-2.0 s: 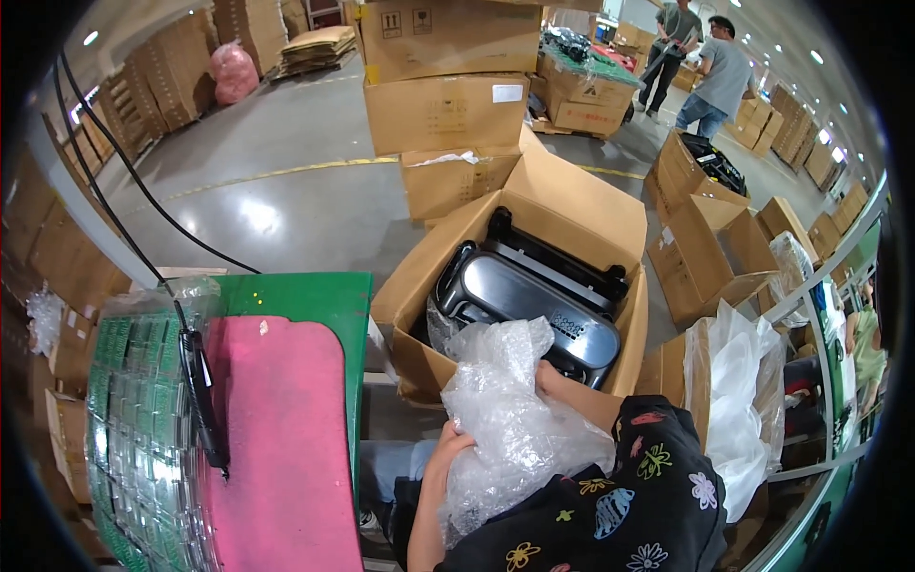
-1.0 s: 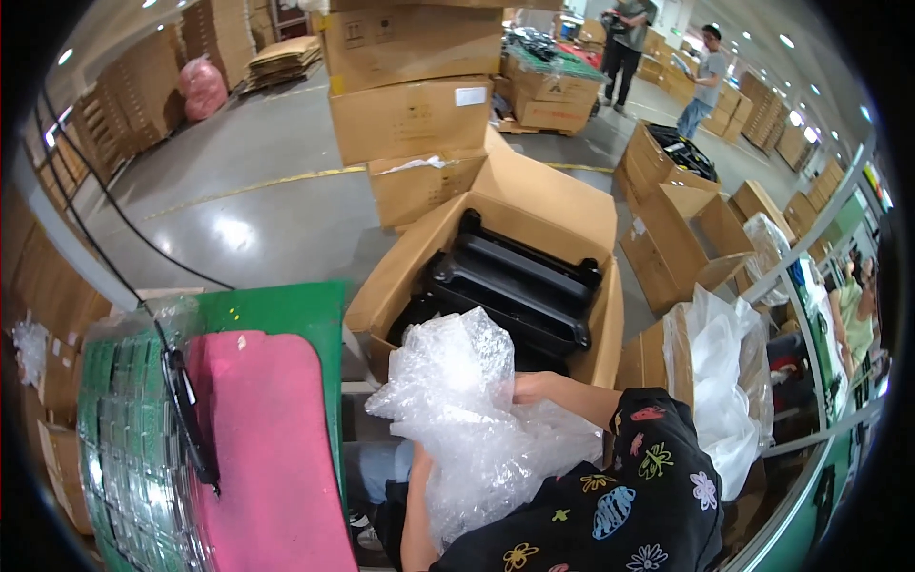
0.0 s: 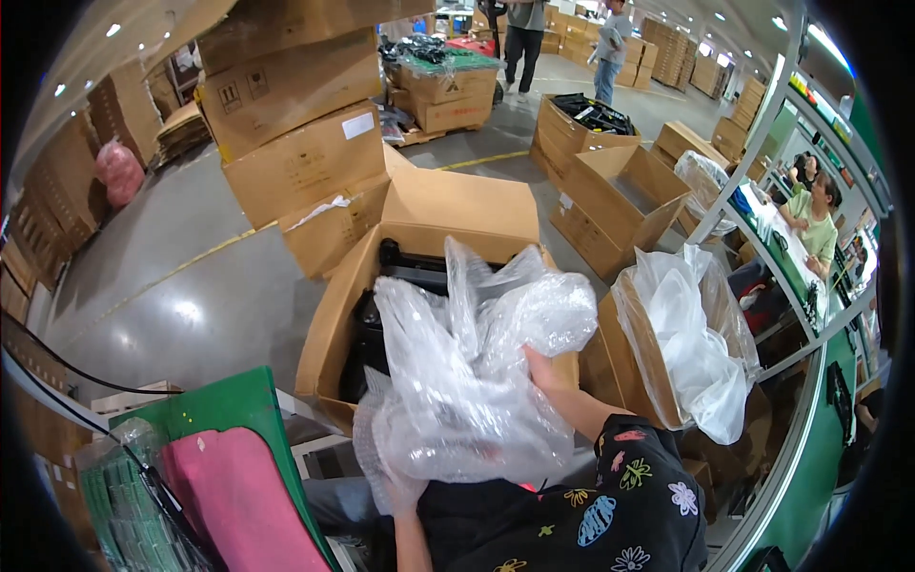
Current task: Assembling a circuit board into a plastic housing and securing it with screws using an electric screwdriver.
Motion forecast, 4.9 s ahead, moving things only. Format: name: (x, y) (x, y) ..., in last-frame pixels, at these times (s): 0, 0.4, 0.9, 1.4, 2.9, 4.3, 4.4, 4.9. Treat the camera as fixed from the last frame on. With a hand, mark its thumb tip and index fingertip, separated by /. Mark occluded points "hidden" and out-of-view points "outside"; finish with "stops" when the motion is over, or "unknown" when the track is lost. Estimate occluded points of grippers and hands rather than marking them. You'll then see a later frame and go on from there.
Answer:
bundle of clear bubble wrap: (472, 375) (414, 403) (417, 394) (721, 192) (644, 334) stops
plastic-lined cardboard box: (669, 350) (669, 350) (669, 350) (669, 350) (659, 363) (658, 379) stops
left hand: (416, 462)/(394, 442) (402, 450)/(375, 438) (421, 442)/(406, 420) (467, 426)/(453, 408) (453, 434)/(446, 425) stops
right hand: (516, 345)/(520, 335) (440, 433)/(430, 403) (443, 442)/(437, 398) (699, 247)/(723, 239) (630, 392)/(646, 384) (601, 400)/(613, 391) stops

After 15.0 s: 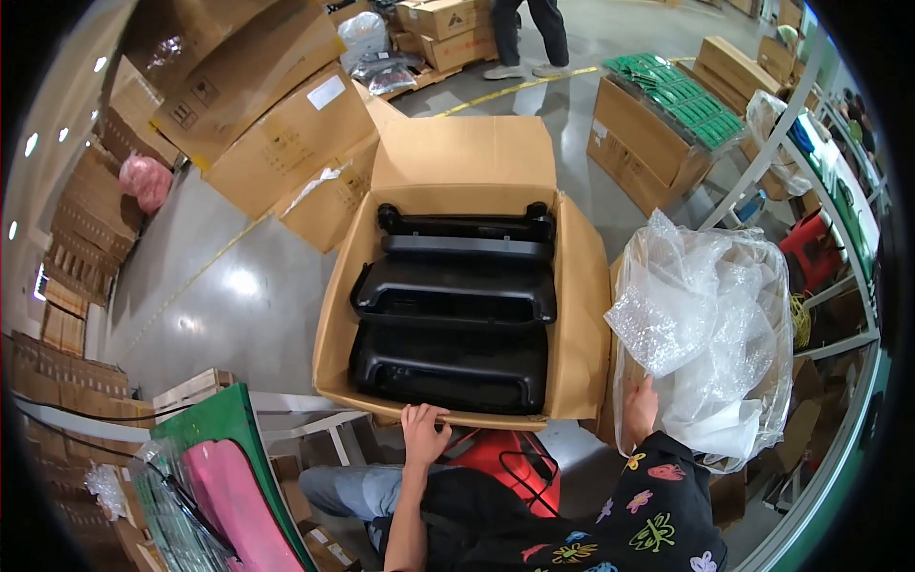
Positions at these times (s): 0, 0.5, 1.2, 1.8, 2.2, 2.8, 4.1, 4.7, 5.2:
plastic-lined cardboard box: (699, 352) (696, 354) (695, 355) (698, 355) (697, 356) (678, 322) (721, 349) (705, 361) (707, 362)
left hand: (447, 424)/(447, 414) (447, 424)/(446, 413) (448, 423)/(448, 412) (447, 401)/(451, 388) (485, 443)/(513, 437) (473, 473)/(490, 464) (543, 473)/(566, 470) (495, 426)/(502, 411) (455, 374)/(453, 342)

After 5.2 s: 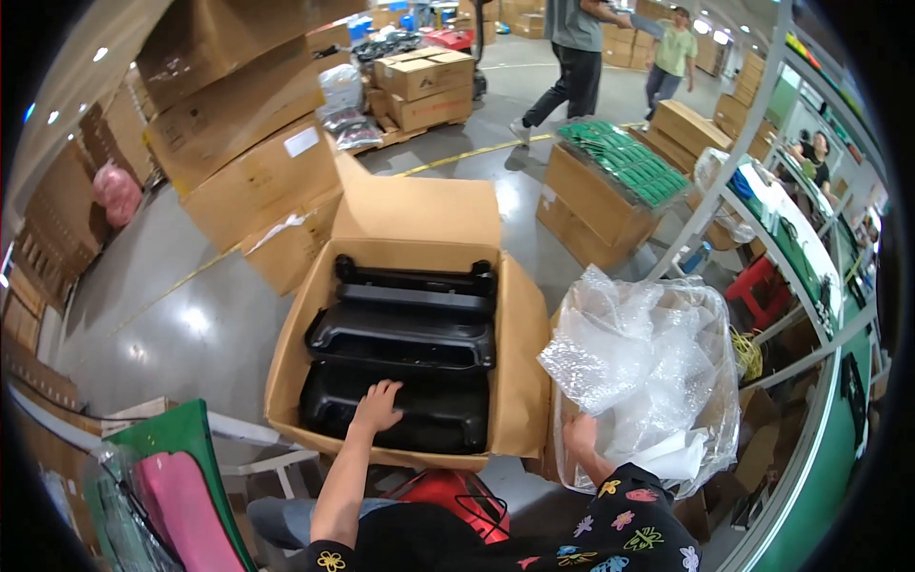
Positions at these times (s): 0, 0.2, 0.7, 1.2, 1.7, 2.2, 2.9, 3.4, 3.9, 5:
plastic-lined cardboard box: (643, 393) (646, 397) (640, 393) (631, 377) (628, 396) stops
left hand: (401, 414)/(399, 384) (394, 440)/(388, 413) (405, 441)/(395, 423) (413, 419)/(406, 411) (410, 422)/(401, 418) (407, 426)/(399, 424) (367, 397)/(362, 400) (359, 402)/(370, 404) (354, 407)/(363, 408) (358, 411)/(367, 407)
right hand: (568, 414)/(574, 422) (565, 414)/(569, 424) (571, 410)/(577, 419) (584, 397)/(597, 387) (443, 424)/(450, 388) (437, 436)/(450, 400) (403, 454)/(423, 449) (406, 456)/(426, 453) stops

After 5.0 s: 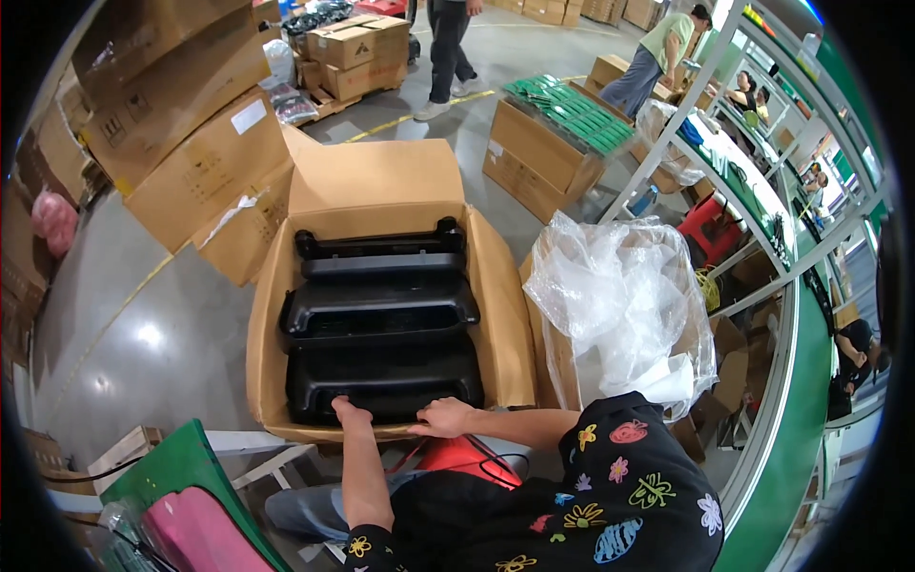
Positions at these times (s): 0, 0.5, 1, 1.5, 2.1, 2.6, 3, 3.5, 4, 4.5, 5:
left hand: (343, 393)/(351, 387) (342, 390)/(345, 387) (345, 389)/(353, 391) (341, 392)/(345, 395) (339, 389)/(345, 390) (340, 388)/(346, 389) (340, 389)/(345, 389) (353, 385)/(356, 392) (359, 383)/(361, 386) (361, 383)/(357, 387) (370, 383)/(355, 390)

